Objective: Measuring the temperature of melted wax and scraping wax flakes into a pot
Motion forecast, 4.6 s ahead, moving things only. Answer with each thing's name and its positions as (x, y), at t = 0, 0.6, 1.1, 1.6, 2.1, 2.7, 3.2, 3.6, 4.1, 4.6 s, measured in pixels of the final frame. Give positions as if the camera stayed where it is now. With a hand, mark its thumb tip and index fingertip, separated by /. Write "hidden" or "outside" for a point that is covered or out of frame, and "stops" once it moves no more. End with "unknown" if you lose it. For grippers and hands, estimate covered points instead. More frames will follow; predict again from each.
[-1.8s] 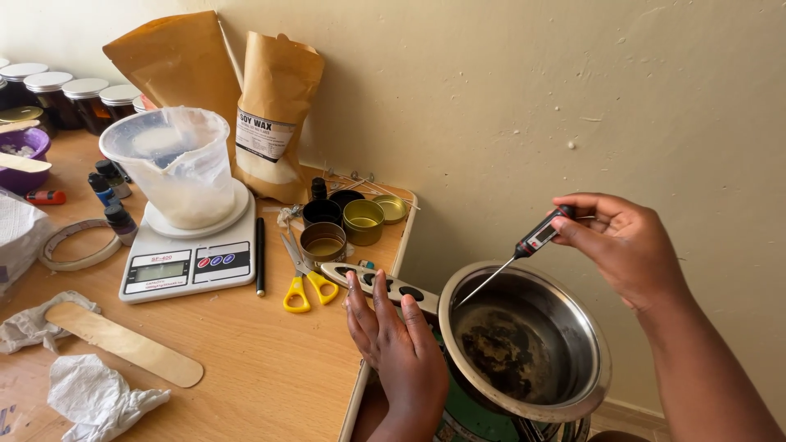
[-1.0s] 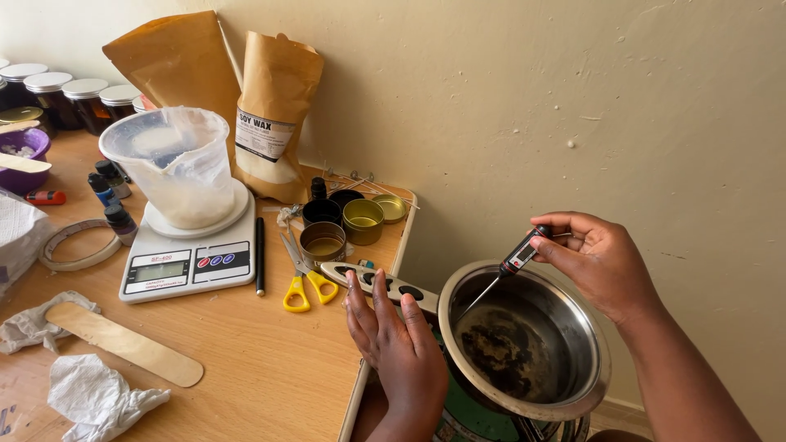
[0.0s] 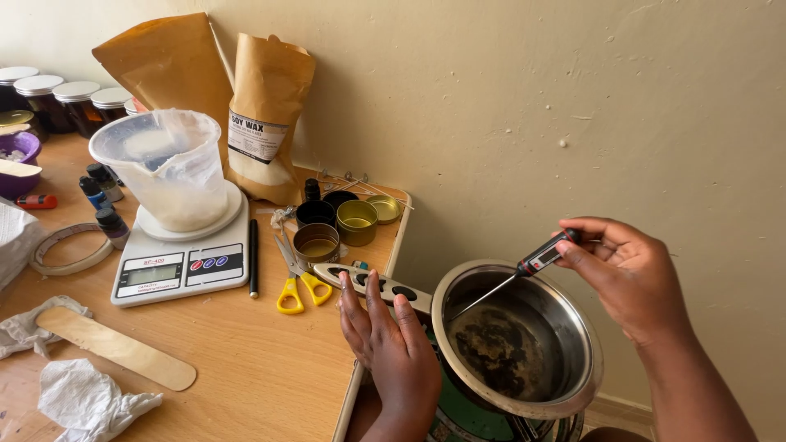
digital probe thermometer: (526, 268) (573, 271) (568, 284) (564, 289) (550, 287) (547, 287) (549, 288) (556, 292) (545, 284) (544, 296)
right hand: (561, 249)/(560, 223) (613, 250)/(618, 223) (600, 256)/(606, 238) (592, 256)/(596, 238) (577, 264)/(582, 240) (574, 268)/(576, 244) (577, 269)/(580, 243) (588, 272)/(591, 250) (577, 263)/(580, 239) (577, 279)/(582, 254)

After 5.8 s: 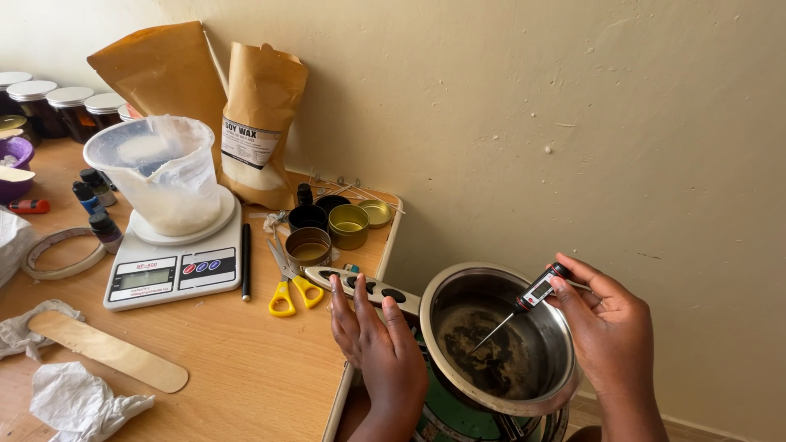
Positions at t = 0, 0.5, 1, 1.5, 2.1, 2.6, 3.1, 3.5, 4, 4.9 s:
digital probe thermometer: (523, 303) (526, 302) (528, 302) (542, 299) (538, 308) (546, 286) (552, 297) (547, 264) (280, 305) (229, 331)
left hand: (384, 304)/(360, 276) (385, 303)/(359, 277) (385, 302)/(361, 275) (385, 303)/(360, 276) (384, 305)/(360, 276) (385, 303)/(360, 276) (381, 305)/(359, 278) (393, 315)/(356, 285) (80, 180)/(60, 198) (127, 204)/(118, 169)
right hand: (555, 280)/(558, 255) (557, 281)/(561, 257) (560, 283)/(564, 259) (573, 280)/(581, 256) (566, 291)/(571, 264) (590, 277)/(611, 253) (586, 285)/(598, 264) (612, 273)/(631, 268) (329, 314)/(347, 305) (149, 381)/(167, 362)

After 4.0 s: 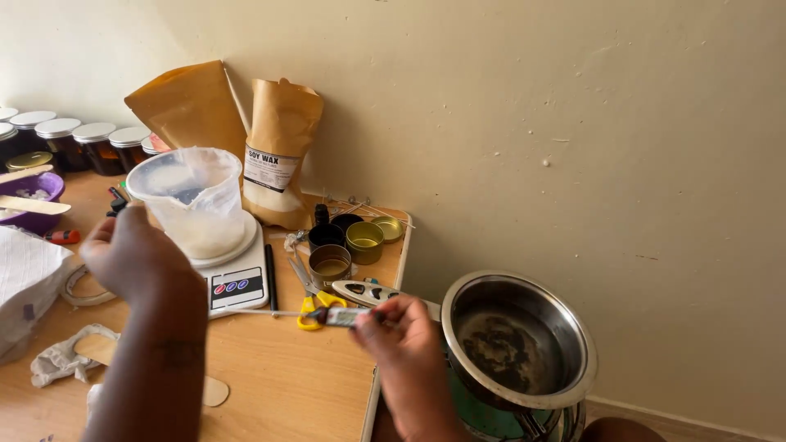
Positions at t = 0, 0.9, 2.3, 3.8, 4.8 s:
digital probe thermometer: (317, 316) (265, 344) (259, 378) stops
clear plastic measuring jug with wax flakes: (193, 203) (201, 201) (303, 149) (536, 302) (523, 304)
wide wooden stirring stick: (108, 352) (108, 352) (617, 214) (716, 256) (582, 293)
left hand: (136, 209)/(120, 226) (159, 230)/(148, 198) (256, 164)/(225, 141) (491, 310)/(485, 277) (481, 315)/(471, 298)
right hand: (364, 321)/(379, 312) (197, 393)/(210, 375) (645, 229)/(631, 225) (776, 278)/(765, 271) (572, 284)/(574, 310)

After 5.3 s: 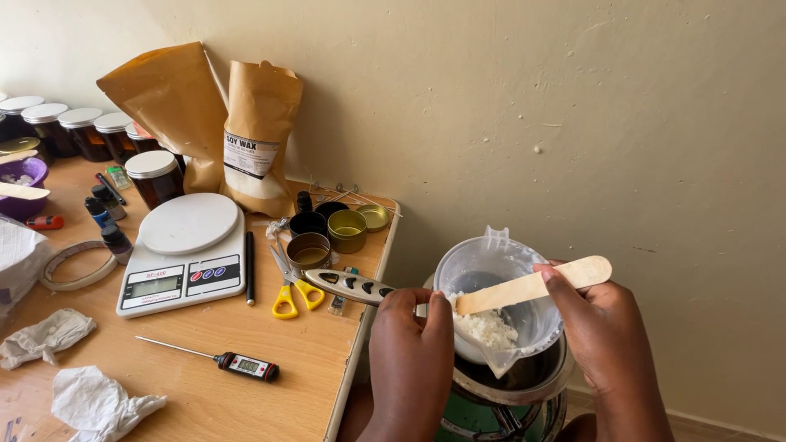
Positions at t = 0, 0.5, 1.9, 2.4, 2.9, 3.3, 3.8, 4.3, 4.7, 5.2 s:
clear plastic measuring jug with wax flakes: (497, 303) (507, 322) (488, 328) (489, 332) (487, 312) (495, 313) (486, 308) stops
wide wooden stirring stick: (533, 286) (521, 282) (509, 332) (502, 337) (524, 326) (497, 341) (511, 329) (518, 328) (494, 345) (506, 332)
left hand: (437, 294)/(444, 304) (431, 287)/(441, 245) (419, 347)/(417, 314) (427, 360)/(431, 328) (436, 340)/(433, 315) (437, 345)/(439, 317) (421, 343)/(431, 314) (422, 345)/(433, 315) stops
right hand: (549, 272)/(532, 273) (532, 265)/(511, 265) (519, 322)/(514, 310) (517, 319)/(515, 304) (540, 317)/(533, 306) (503, 331)/(495, 317) (528, 337)/(502, 323) (541, 328)/(533, 314) (498, 341)/(481, 340) (502, 341)/(499, 334)

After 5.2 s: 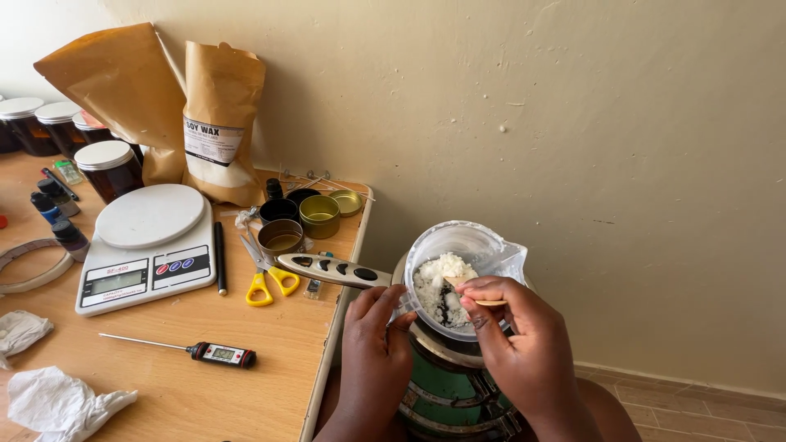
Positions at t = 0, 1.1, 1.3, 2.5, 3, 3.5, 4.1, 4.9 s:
wide wooden stirring stick: (474, 295) (485, 295) (467, 308) (454, 271) (480, 238) (447, 265) (457, 266) (486, 258)
left hand: (402, 319)/(407, 290) (399, 315)/(403, 287) (390, 318)/(401, 288) (396, 308)/(398, 282) (389, 312)/(399, 282) (388, 314)/(397, 282) (392, 312)/(398, 282) (398, 303)/(393, 280)
right hand: (471, 304)/(468, 298) (504, 290)/(495, 284) (476, 298)/(470, 287) (462, 234)/(440, 242) (503, 217)/(479, 224) (464, 238)/(443, 255) (467, 246)/(453, 250) (501, 221)/(494, 234)

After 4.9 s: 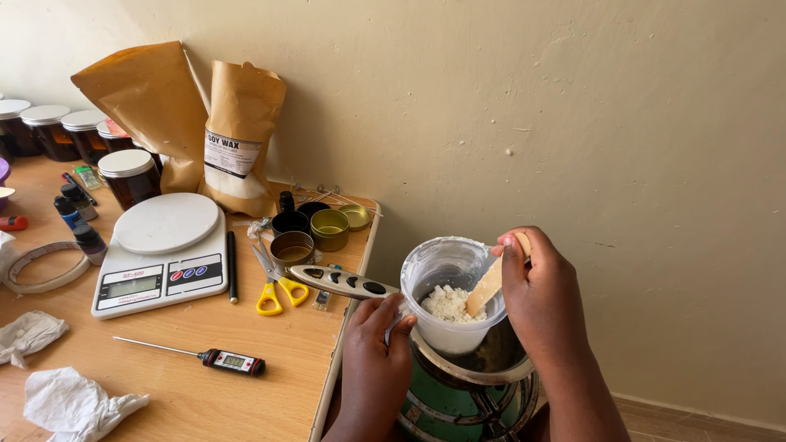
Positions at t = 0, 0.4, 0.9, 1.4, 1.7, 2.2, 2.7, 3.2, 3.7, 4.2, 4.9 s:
wide wooden stirring stick: (495, 276) (493, 281) (492, 285) (494, 287) (496, 289) (501, 290) (494, 282) (495, 284) (497, 282) (512, 278) (485, 289)
left hand: (408, 318)/(403, 295) (412, 320)/(402, 295) (410, 321)/(401, 295) (412, 321)/(402, 296) (413, 323)/(406, 297) (413, 324)/(409, 298) (414, 322)/(403, 300) (414, 321)/(404, 300) (413, 322)/(408, 300) (413, 323)/(407, 298) (419, 331)/(416, 302)
right hand: (511, 241)/(503, 253) (506, 246)/(496, 251) (506, 252)/(501, 256) (509, 254)/(501, 257) (514, 258)/(505, 267) (517, 260)/(508, 270) (504, 250)/(499, 265) (509, 252)/(500, 263) (509, 252)/(501, 268) (536, 254)/(518, 259) (514, 267)/(488, 275)

